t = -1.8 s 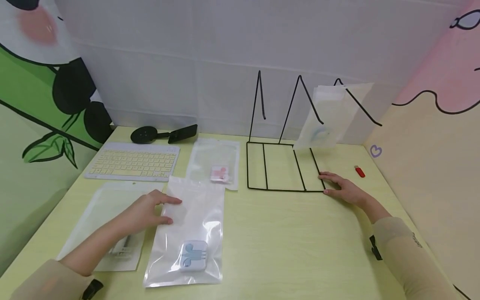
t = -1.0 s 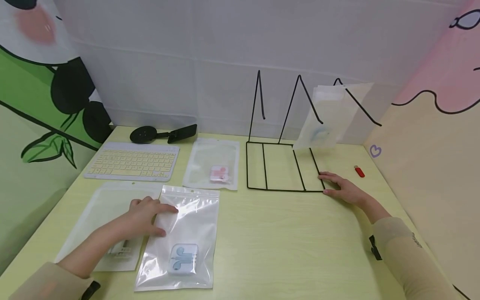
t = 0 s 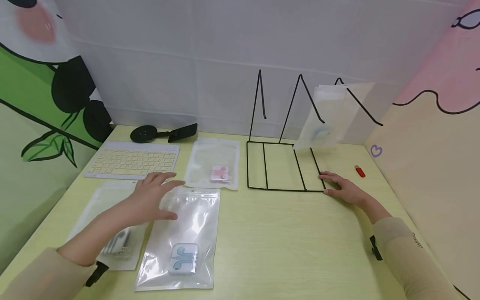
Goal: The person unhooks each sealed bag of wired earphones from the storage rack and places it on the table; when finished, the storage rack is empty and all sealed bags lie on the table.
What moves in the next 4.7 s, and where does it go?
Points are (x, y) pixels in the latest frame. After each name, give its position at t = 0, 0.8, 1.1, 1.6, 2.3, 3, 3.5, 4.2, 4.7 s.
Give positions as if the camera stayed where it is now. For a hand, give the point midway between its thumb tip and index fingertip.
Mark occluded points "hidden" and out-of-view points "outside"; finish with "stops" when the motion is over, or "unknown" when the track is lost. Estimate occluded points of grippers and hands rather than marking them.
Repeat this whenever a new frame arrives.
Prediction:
left hand: (177, 199) (238, 166) (244, 167) (245, 174) stops

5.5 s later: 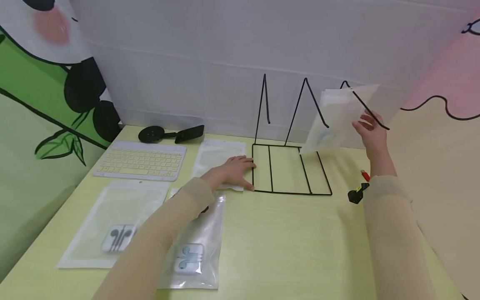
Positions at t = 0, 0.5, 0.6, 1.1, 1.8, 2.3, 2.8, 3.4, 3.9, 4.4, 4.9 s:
white zip bag of light blue earphones: (336, 119) (337, 119) (337, 119) (343, 122) (343, 127) (346, 131) (352, 138) (360, 150) (366, 156) (372, 164) (380, 169)
right hand: (350, 117) (352, 118) (354, 119) (362, 121) (355, 126) (358, 131) (367, 137) (380, 145) (387, 153) (393, 161) (404, 171)

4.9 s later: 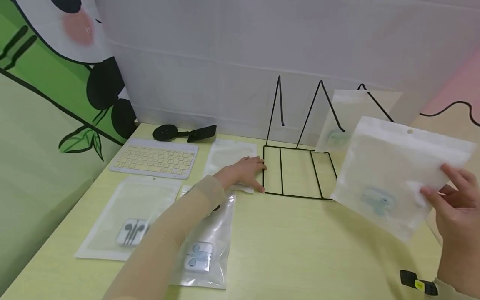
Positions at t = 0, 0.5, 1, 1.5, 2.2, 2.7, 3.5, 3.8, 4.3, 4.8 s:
white zip bag of light blue earphones: (397, 176) (385, 188) (371, 202) (350, 223) (323, 234) (306, 247) (297, 252) (290, 251) (276, 247) (271, 246)

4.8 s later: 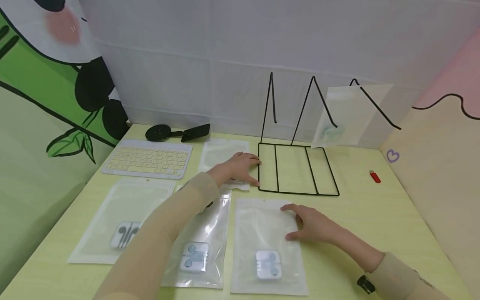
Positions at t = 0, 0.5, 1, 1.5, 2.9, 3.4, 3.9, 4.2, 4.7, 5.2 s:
white zip bag of teal earphones: (349, 116) (349, 116) (349, 116) (349, 116) (348, 122) (356, 128) (365, 137) (372, 142) (380, 151) (390, 161)
right hand: (277, 222) (306, 187) (353, 135) (371, 114) (363, 115) (369, 116) (380, 122) (388, 125) (398, 131) (409, 137)

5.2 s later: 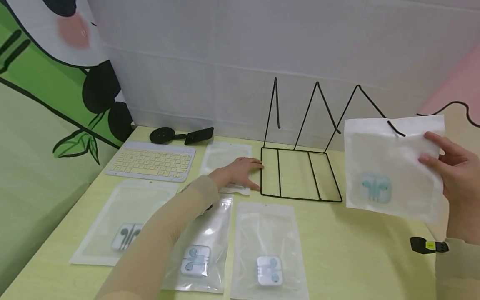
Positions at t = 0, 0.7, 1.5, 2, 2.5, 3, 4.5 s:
white zip bag of teal earphones: (395, 167) (410, 187) (384, 225) (363, 242) (353, 250) (342, 253) (339, 254)
right hand: (413, 143) (432, 164) (401, 200) (375, 215) (363, 223) (349, 230) (340, 231)

